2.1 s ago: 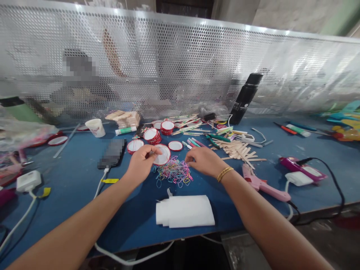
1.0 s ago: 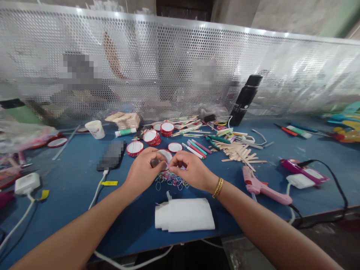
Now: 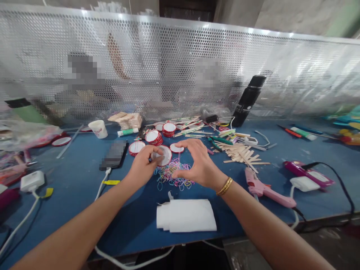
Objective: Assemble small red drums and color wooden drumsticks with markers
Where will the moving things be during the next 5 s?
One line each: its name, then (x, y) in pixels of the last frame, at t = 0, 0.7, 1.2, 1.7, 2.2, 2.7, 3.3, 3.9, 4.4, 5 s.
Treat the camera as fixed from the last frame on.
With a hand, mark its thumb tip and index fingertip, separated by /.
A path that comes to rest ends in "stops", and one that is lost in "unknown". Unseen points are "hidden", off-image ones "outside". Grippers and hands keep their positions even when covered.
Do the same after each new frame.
small red drum with white face: (163, 156) (169, 165) (168, 165) (168, 164) (167, 164) (159, 153) (157, 153) (159, 155) (166, 165) (166, 169)
thin rubber band: (175, 160) (169, 167) (169, 166) (169, 166) hidden hidden hidden hidden hidden hidden
left hand: (161, 157)/(162, 155) (169, 163)/(167, 154) (169, 162)/(167, 155) (168, 162)/(167, 155) (168, 160)/(165, 152) (162, 151)/(156, 145) (160, 150)/(155, 144) (161, 153)/(156, 146) (165, 156)/(168, 154) (165, 158)/(168, 162)
right hand: (169, 176)/(174, 150) (165, 188)/(170, 150) (165, 187)/(169, 150) (165, 185)/(169, 151) (166, 178)/(168, 153) (167, 168)/(159, 168) (167, 168)/(159, 162) (170, 164)/(167, 169) (173, 162)/(177, 167) (173, 166)/(177, 171)

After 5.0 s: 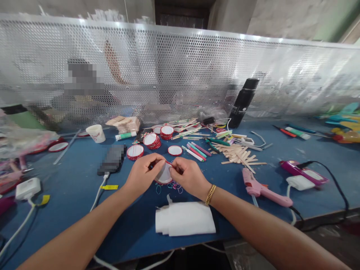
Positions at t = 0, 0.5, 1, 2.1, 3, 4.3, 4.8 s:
small red drum with white face: (164, 173) (164, 173) (164, 173) (161, 159) (156, 156) stops
left hand: (164, 161)/(166, 165) (162, 161)/(166, 165) (162, 160)/(165, 164) (171, 169)/(163, 147) (160, 155)/(157, 144) (157, 160)/(157, 144) (157, 160)/(157, 143)
right hand: (171, 170)/(175, 174) (170, 170)/(175, 174) (170, 169)/(175, 174) (181, 153)/(180, 155) (179, 167)/(176, 168) (172, 173)/(167, 167) (178, 164)/(176, 165)

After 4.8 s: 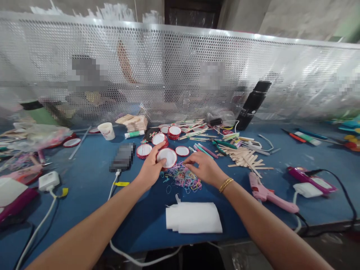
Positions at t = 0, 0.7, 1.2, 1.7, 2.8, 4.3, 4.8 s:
small red drum with white face: (166, 158) (167, 160) (169, 162) (167, 161) (168, 161) (172, 161) (176, 167)
left hand: (167, 160)/(168, 144) (166, 162)/(169, 145) (169, 164)/(171, 147) (167, 164)/(171, 152) (167, 163)/(173, 162) (174, 165)/(174, 167) (174, 165)/(171, 158)
right hand: (187, 165)/(185, 166) (187, 165)/(184, 166) (186, 165)/(185, 166) (184, 166)/(185, 168) (184, 164)/(184, 167) (179, 173)/(174, 161) (172, 186)/(177, 152)

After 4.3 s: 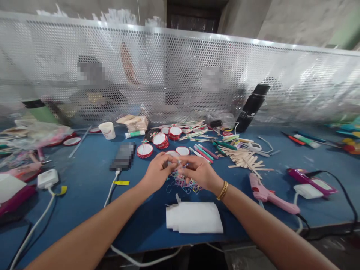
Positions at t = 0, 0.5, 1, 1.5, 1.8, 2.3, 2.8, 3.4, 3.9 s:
small red drum with white face: (172, 160) (176, 167) (179, 169) (180, 171) (170, 158) (166, 156) (168, 157) (176, 163) (178, 164)
left hand: (174, 164)/(174, 166) (175, 163)/(171, 157) (180, 166)/(175, 164) (181, 167)/(176, 165) (171, 156)/(165, 157) (167, 154)/(161, 154) (168, 155)/(163, 154) (175, 159)/(174, 155) (173, 160)/(174, 156)
right hand: (179, 171)/(174, 160) (172, 185)/(177, 152) (171, 189)/(175, 157) (172, 191)/(177, 157) (175, 169)/(174, 166) (173, 173)/(172, 173) (177, 165)/(174, 164) (183, 160)/(179, 155) (185, 159)/(181, 155)

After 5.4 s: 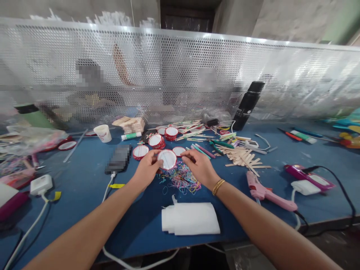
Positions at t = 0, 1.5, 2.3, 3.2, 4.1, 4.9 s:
left hand: (164, 161)/(164, 153) (163, 162)/(162, 151) (162, 162)/(168, 161) (172, 167)/(170, 171) (173, 168)/(173, 171) (168, 166)/(166, 171)
right hand: (183, 157)/(180, 156) (186, 162)/(185, 165) (180, 161)/(179, 163) (172, 166)/(173, 170) stops

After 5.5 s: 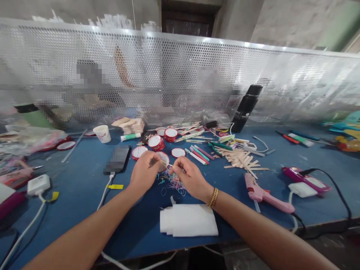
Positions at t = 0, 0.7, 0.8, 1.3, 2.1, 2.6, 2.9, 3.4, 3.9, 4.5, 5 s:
small red drum with white face: (161, 160) (171, 168) (170, 164) (173, 164) (175, 167) (163, 155) (161, 153) (166, 157) (173, 164) (172, 166) (171, 170)
thin yellow rubber band: (168, 167) (184, 160) (190, 155) (175, 165) (175, 167) hidden hidden hidden hidden hidden hidden
left hand: (159, 161)/(159, 165) (173, 168)/(170, 169) (170, 166)/(168, 164) (171, 163)/(167, 162) (173, 166)/(167, 165) (162, 154)/(155, 155) (161, 155)/(154, 156) (165, 157)/(160, 157) (170, 162)/(164, 159) (167, 160)/(165, 158) (165, 161)/(163, 164)
right hand: (174, 167)/(173, 172) (179, 165)/(175, 146) (181, 162)/(182, 142) (169, 181)/(177, 156) (168, 181)/(175, 159) (170, 170)/(170, 175) (168, 173)/(165, 174) (170, 170)/(167, 172) (179, 160)/(175, 154) (178, 163)/(175, 157) (177, 168)/(173, 161)

